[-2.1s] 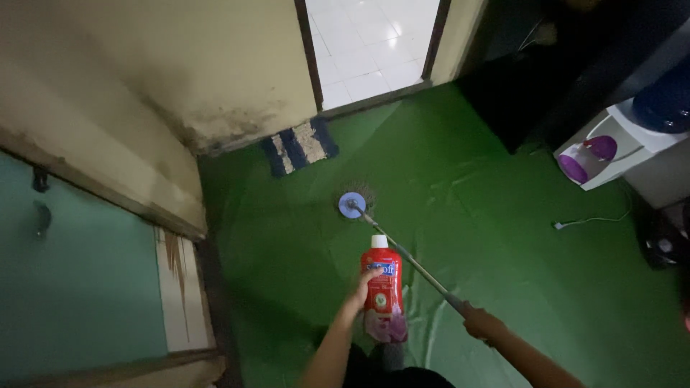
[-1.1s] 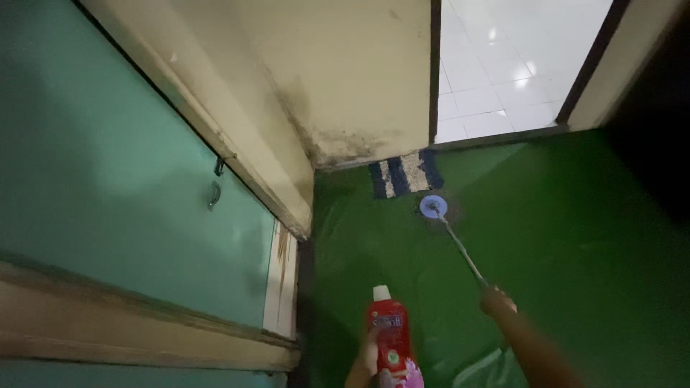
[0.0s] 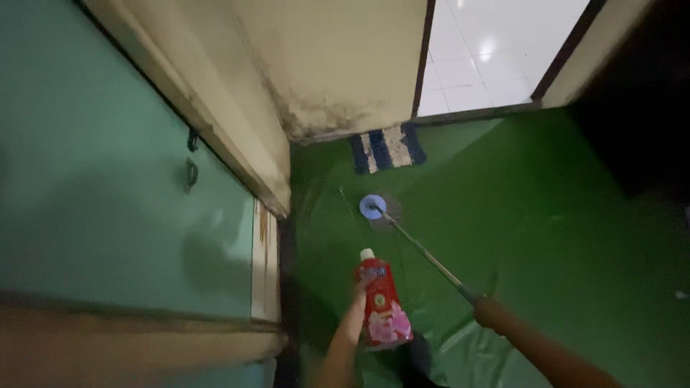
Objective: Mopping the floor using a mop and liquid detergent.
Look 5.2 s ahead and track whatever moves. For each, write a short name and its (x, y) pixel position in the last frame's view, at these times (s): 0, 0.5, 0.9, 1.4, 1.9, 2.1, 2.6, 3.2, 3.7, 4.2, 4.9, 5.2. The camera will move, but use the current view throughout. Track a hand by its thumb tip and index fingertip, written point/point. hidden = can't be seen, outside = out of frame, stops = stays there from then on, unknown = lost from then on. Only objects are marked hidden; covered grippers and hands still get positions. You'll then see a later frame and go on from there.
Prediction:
spin mop with round blue head: (418, 246) (380, 176) (385, 214) (371, 250) (351, 203) (354, 184) (360, 201) (353, 252) (352, 225) (340, 227) (341, 241) (332, 185)
red detergent bottle with white cap: (379, 302) (368, 256) (369, 272) (355, 319) (334, 281) (327, 275) (330, 279) (334, 310) (341, 280) (323, 283) (309, 299) (313, 273)
left hand: (372, 273)/(381, 278) (361, 235)/(362, 235) (360, 251)/(368, 253) (355, 293)/(362, 292) (326, 259)/(341, 262) (322, 253)/(328, 251) (323, 261)/(334, 262) (331, 285)/(336, 280) (346, 255)/(348, 253) (320, 260)/(330, 263) (303, 274)/(311, 271) (306, 250)/(315, 247)
right hand: (481, 314)/(471, 303) (404, 202)/(408, 208) (419, 259)/(424, 273) (420, 334)/(416, 328) (363, 239)/(367, 240) (370, 219)/(372, 219) (386, 250)/(390, 239) (396, 321)/(390, 298) (384, 289)/(385, 272) (364, 283)/(366, 269) (372, 302)/(371, 281) (354, 222)/(355, 212)

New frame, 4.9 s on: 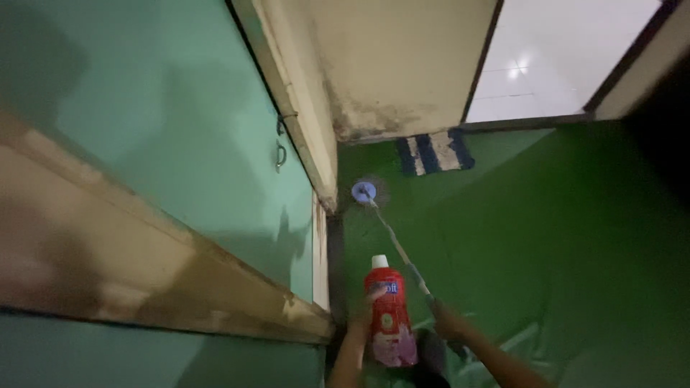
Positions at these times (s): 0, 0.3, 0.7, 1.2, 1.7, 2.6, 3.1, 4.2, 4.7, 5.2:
spin mop with round blue head: (402, 253) (395, 196) (396, 189) (405, 253) (414, 253) (437, 256) (503, 313) (485, 207) (502, 273) (499, 316)
red detergent bottle with white cap: (388, 314) (383, 286) (395, 286) (406, 314) (395, 321) (415, 332) (441, 376) (455, 287) (465, 328) (467, 367)
left hand: (382, 287)/(387, 285) (375, 261)/(383, 259) (383, 260)/(390, 260) (405, 287)/(412, 287) (392, 293)/(401, 299) (406, 306)/(418, 306) (445, 344)/(450, 350) (455, 264)/(457, 267) (468, 301)/(472, 303) (474, 338)/(480, 340)
right hand: (436, 320)/(434, 297) (418, 235)/(417, 224) (421, 231)/(422, 218) (451, 327)/(442, 301) (448, 311)/(451, 308) (462, 283)/(466, 290) (528, 378)/outside (491, 222)/(491, 225) (522, 314)/(518, 313) (523, 379)/(517, 373)

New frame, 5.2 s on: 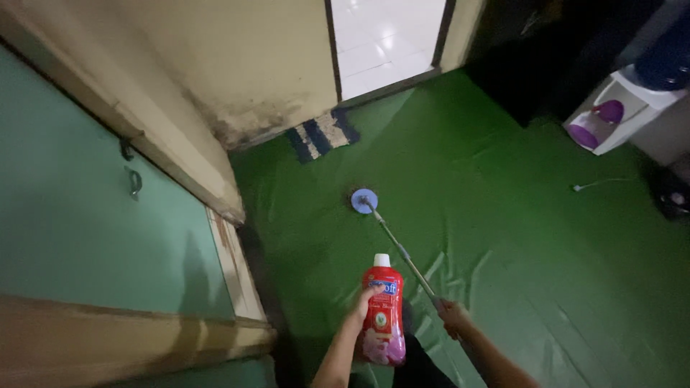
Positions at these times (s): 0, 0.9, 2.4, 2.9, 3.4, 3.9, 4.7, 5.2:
spin mop with round blue head: (408, 259) (384, 174) (366, 221) (349, 224) (354, 250) (388, 268) (401, 293) (342, 278)
red detergent bottle with white cap: (383, 311) (360, 244) (331, 270) (326, 272) (349, 322) (371, 330) (387, 341) (321, 354)
left hand: (381, 285)/(388, 285) (345, 227)/(357, 230) (326, 251)/(335, 250) (314, 252)/(324, 252) (342, 296)/(351, 289) (367, 306)/(376, 308) (376, 314)/(387, 315) (308, 329)/(323, 327)
right hand: (435, 303)/(433, 301) (403, 203)/(402, 198) (400, 246)/(399, 241) (359, 242)/(364, 251) (378, 286)/(377, 280) (433, 313)/(422, 293) (486, 359)/(472, 336) (385, 322)/(382, 309)

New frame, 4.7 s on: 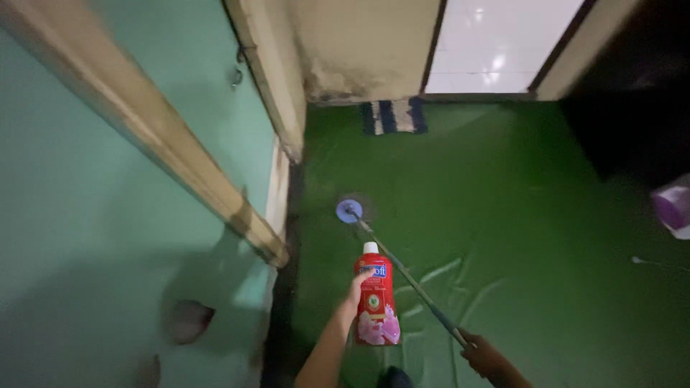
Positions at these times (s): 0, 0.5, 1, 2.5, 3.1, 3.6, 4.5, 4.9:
spin mop with round blue head: (402, 268) (354, 240) (359, 248) (331, 230) (337, 281) (346, 324) (317, 211) (334, 224)
red detergent bottle with white cap: (375, 296) (315, 284) (324, 275) (289, 272) (313, 331) (308, 358) (275, 282) (282, 269)
left hand: (373, 269)/(382, 276) (311, 259)/(324, 264) (322, 249)/(332, 253) (285, 248)/(295, 248) (312, 304)/(325, 305) (304, 328)/(317, 330) (274, 258)/(284, 261) (283, 247)/(290, 243)
right hand: (462, 350)/(456, 329) (379, 289)/(381, 279) (390, 310)/(387, 293) (350, 281)/(352, 272) (360, 353)/(366, 334) (364, 381)/(364, 364) (321, 236)/(327, 232) (346, 263)/(352, 255)

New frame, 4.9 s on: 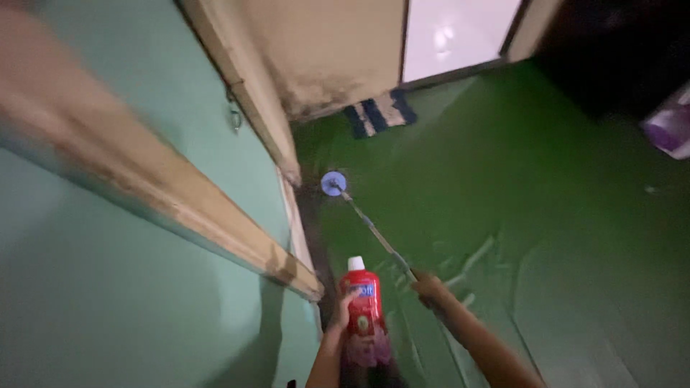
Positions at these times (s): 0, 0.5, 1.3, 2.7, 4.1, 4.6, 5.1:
spin mop with round blue head: (384, 241) (401, 242) (376, 202) (349, 198) (397, 218) (430, 239) (412, 229)
red detergent bottle with white cap: (363, 314) (389, 285) (369, 273) (357, 286) (408, 301) (472, 295) (406, 292)
left hand: (358, 289)/(361, 282) (385, 259)/(393, 259) (357, 253)/(368, 254) (338, 270)/(352, 268) (397, 287)/(405, 284) (463, 268)/(467, 263) (393, 272)/(399, 272)
right hand: (411, 282)/(411, 271) (441, 292)/(438, 281) (398, 235)/(397, 226) (371, 230)/(372, 225) (439, 257)/(433, 245) (500, 306)/(491, 286) (419, 244)/(421, 239)

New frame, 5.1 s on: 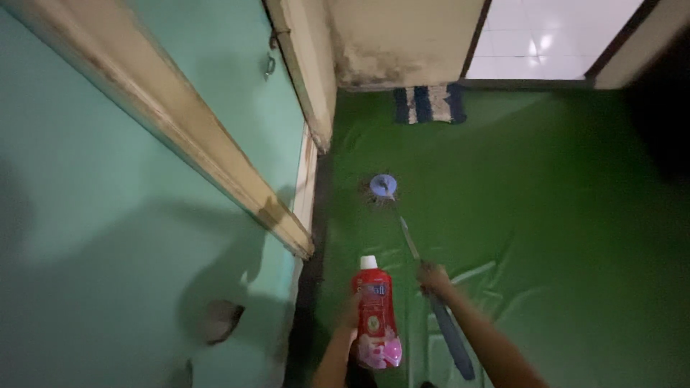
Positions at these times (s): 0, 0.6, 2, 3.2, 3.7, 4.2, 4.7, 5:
spin mop with round blue head: (415, 253) (417, 246) (416, 236) (474, 230) (479, 178) (486, 253) (497, 283) (513, 242)
red detergent bottle with white cap: (375, 315) (354, 316) (366, 307) (433, 265) (439, 238) (446, 266) (461, 280) (465, 253)
left hand: (369, 290)/(376, 292) (350, 287)/(355, 285) (358, 299)/(368, 297) (436, 243)/(442, 244) (433, 214)/(437, 221) (455, 241)/(459, 247) (473, 257)/(477, 260) (475, 230)/(478, 236)
right hand: (416, 270)/(421, 266) (426, 285)/(426, 267) (426, 282)/(429, 269) (484, 270)/(486, 269) (487, 207)/(490, 205) (495, 317)/(496, 302) (493, 342)/(501, 337) (519, 294)/(521, 287)

